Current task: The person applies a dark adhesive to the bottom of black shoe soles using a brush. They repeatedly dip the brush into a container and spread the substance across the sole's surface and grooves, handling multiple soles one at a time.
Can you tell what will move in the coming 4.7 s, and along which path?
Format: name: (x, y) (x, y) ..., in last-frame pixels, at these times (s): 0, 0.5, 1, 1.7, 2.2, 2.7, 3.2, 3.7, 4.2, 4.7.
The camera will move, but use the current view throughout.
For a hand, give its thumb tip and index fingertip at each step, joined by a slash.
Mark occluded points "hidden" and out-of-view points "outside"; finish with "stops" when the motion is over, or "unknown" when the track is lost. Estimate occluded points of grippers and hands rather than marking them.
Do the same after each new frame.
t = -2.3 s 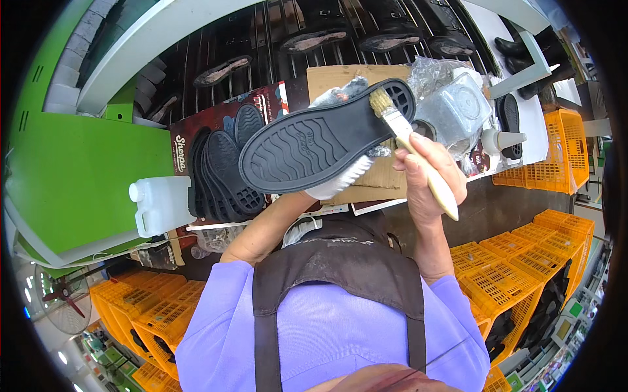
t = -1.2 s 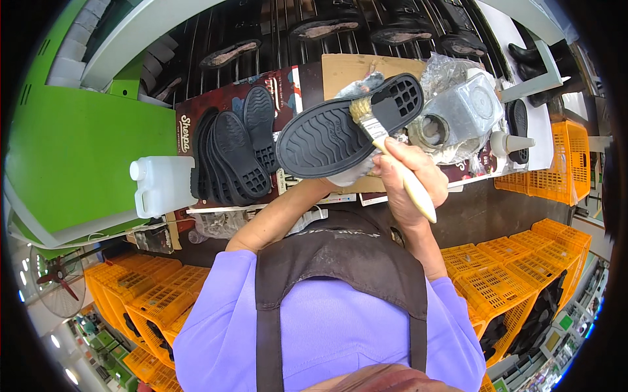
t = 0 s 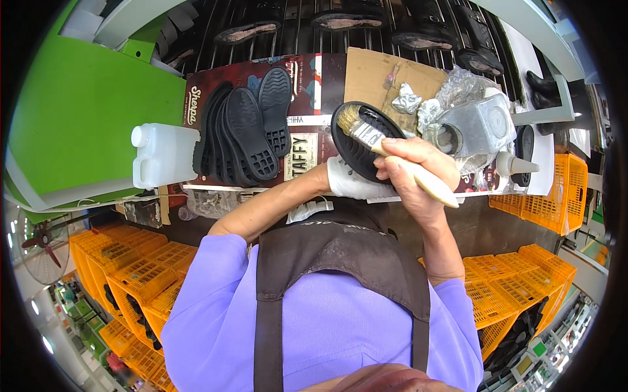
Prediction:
wooden-handled glue brush: (392, 154) (407, 120) (395, 115) (378, 143) (377, 153) (374, 162) (370, 170) (374, 176) (454, 145) (407, 162)
black rubber shoe sole: (378, 149) (374, 162) (353, 145) (339, 118) (337, 117) (355, 139) (359, 169) (356, 187) (351, 123) (325, 136)
left hand: (390, 191)/(390, 179) (360, 208)/(381, 189) (337, 147)/(355, 149) (310, 115)/(340, 114) (328, 118)/(338, 104) (342, 135)/(357, 124) (347, 175)/(368, 159) (345, 174)/(365, 169) (349, 136)/(366, 126) (372, 147)/(373, 133)
right hand: (387, 158)/(386, 141) (402, 123)/(396, 113) (391, 113)/(383, 108) (370, 144)/(363, 134) (370, 155)/(363, 146) (372, 168)/(362, 160) (375, 183)/(362, 173) (381, 188)/(369, 186) (459, 156)/(448, 145) (398, 158)/(404, 148)

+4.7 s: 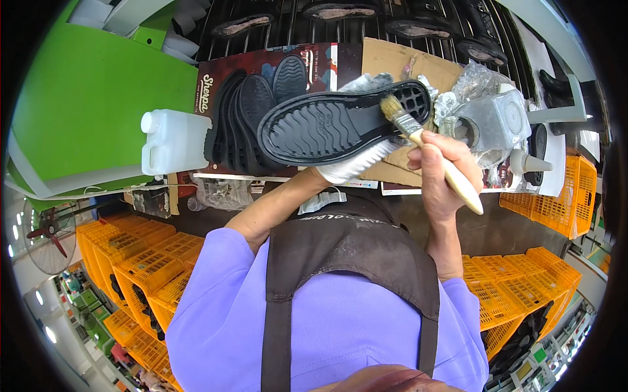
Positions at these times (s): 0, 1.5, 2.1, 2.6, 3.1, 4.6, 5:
wooden-handled glue brush: (429, 151) (398, 107) (404, 119) (415, 106) (393, 132) (387, 149) (402, 117)
black rubber shoe sole: (343, 123) (374, 156) (366, 127) (364, 127) (353, 121) (337, 103) (328, 90)
left hand: (391, 136)/(392, 122) (361, 196)/(384, 168) (342, 122)/(369, 129) (334, 115)/(370, 128) (322, 113)/(354, 121) (311, 103)/(345, 108) (327, 109)/(340, 91)
right hand: (420, 146)/(425, 137) (384, 111)/(380, 109) (393, 118)/(387, 118) (408, 110)/(402, 104) (395, 144)/(383, 134) (380, 143)/(371, 136) (396, 128)/(385, 122)

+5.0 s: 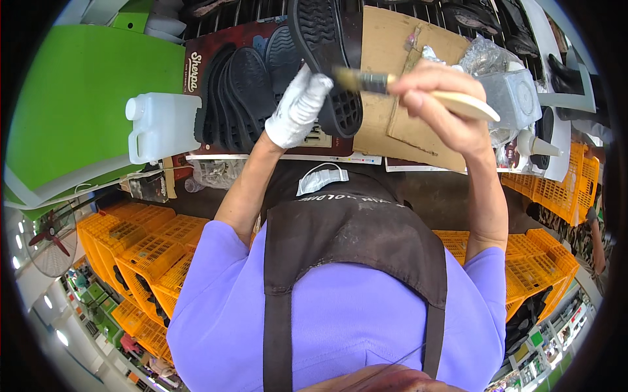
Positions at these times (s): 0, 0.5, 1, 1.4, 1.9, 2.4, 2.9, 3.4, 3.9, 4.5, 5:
wooden-handled glue brush: (412, 90) (404, 98) (403, 76) (394, 112) (460, 95) (458, 103) (445, 109) (436, 111) (448, 120) (483, 121) (495, 140)
black rubber shoe sole: (326, 61) (298, 52) (304, 136) (320, 128) (302, 71) hidden hidden hidden hidden hidden hidden
black rubber shoe sole: (252, 90) (252, 90) (252, 90) (252, 90) (252, 90) (252, 90) (252, 90) (264, 70) (296, 57) (393, 45) (415, 55)
left hand: (326, 81)/(339, 61) (341, 102)/(322, 49) (330, 95)/(331, 68) (315, 78)/(328, 62) (277, 81)/(312, 65) unknown
right hand: (406, 102)/(394, 95) (393, 100)/(386, 95) (381, 72)/(381, 83) (376, 100)/(374, 115) (478, 83)/(465, 88) (474, 92)/(462, 98) (463, 100)/(449, 103) (444, 101)/(433, 105) (440, 119)/(437, 115) (481, 116)/(483, 118) (492, 129)/(489, 134)

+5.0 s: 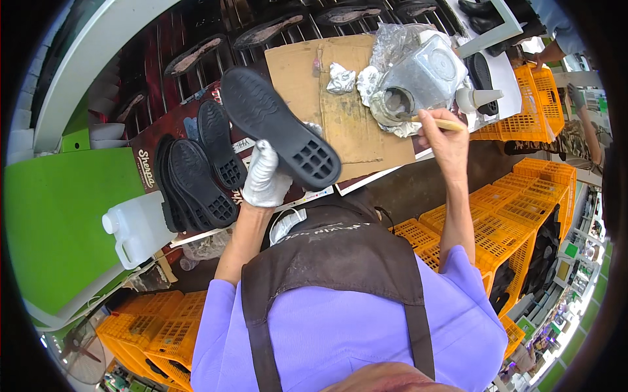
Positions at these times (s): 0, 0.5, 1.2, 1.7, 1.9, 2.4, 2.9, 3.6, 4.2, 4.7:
wooden-handled glue brush: (428, 121) (429, 124) (420, 120) (385, 117) (368, 125) (338, 144) (318, 157) (322, 157) (350, 116) (357, 100)
black rubber shoe sole: (280, 129) (263, 130) (272, 117) (289, 123) (290, 123) (285, 129) (296, 131) (316, 137) (322, 159) (297, 164)
left hand: (262, 140)/(289, 113) (305, 139)/(287, 104) (333, 116)/(311, 81) (343, 124)/(322, 86) (346, 124)/(316, 81) (339, 134)/(307, 80) (345, 138)/(333, 99) (356, 168)/(355, 158) (339, 198)/(348, 176) (293, 165)/(317, 143)
right hand: (420, 113)/(420, 118) (427, 130)/(421, 122) (420, 121)/(427, 112) (372, 120)/(389, 106) (355, 129)/(371, 114) (324, 148)/(335, 134) (305, 160)/(313, 146) (312, 160)/(320, 147) (337, 119)/(345, 107) (347, 102)/(351, 94)

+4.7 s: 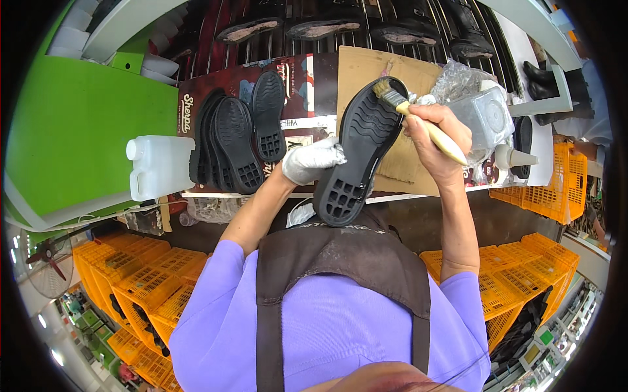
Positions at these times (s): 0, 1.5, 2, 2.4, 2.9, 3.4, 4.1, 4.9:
wooden-handled glue brush: (417, 120) (374, 155) (364, 170) (359, 181) (355, 185) (356, 173) (380, 174) (412, 154)
black rubber shoe sole: (360, 152) (344, 132) (342, 126) (348, 133) (351, 160) (354, 177) (352, 178) (318, 120)
left hand: (339, 157)/(364, 146) (314, 113)/(352, 117) (313, 112)/(341, 108) (326, 112)/(354, 113) (349, 175)/(368, 162) (346, 157)/(357, 165) (346, 149)/(361, 159) (371, 140)/(352, 86)
right hand: (407, 118)/(414, 112) (362, 159)/(369, 149) (352, 175)/(359, 165) (348, 187)/(353, 176) (349, 197)/(351, 182) (360, 186)/(353, 174) (385, 185)/(379, 179) (400, 154)/(410, 144)

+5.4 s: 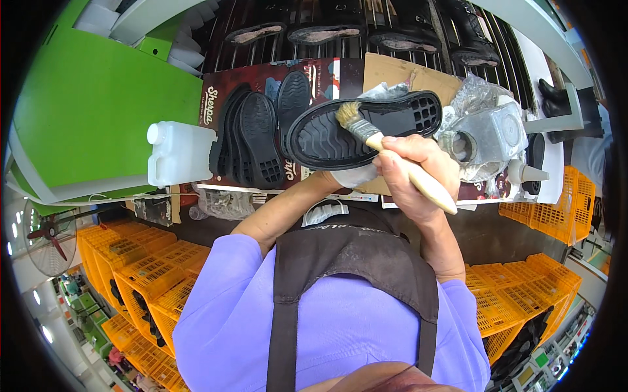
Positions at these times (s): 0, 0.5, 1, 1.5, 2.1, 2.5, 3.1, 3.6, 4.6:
wooden-handled glue brush: (392, 155) (378, 149) (393, 125) (394, 124) (393, 120) (394, 119) (387, 142) (413, 110) (393, 129)
black rubber shoe sole: (361, 128) (363, 140) (380, 161) (374, 161) (351, 127) (350, 133) (344, 142) (354, 144) (350, 128)
left hand: (394, 165)/(396, 127) (401, 182)/(408, 159) (379, 202)/(401, 178) (364, 201)/(398, 170) (318, 117)/(359, 123) (323, 122)/(359, 130) (318, 123)/(351, 134) (338, 139)/(357, 141) (327, 125)/(355, 128)
right hand: (377, 154)/(386, 145) (362, 153)/(371, 141) (381, 132)/(384, 121) (384, 133)/(383, 129) (392, 130)/(383, 118) (392, 126)/(383, 117) (392, 151)/(380, 142) (405, 110)/(406, 102) (387, 124)/(383, 128)

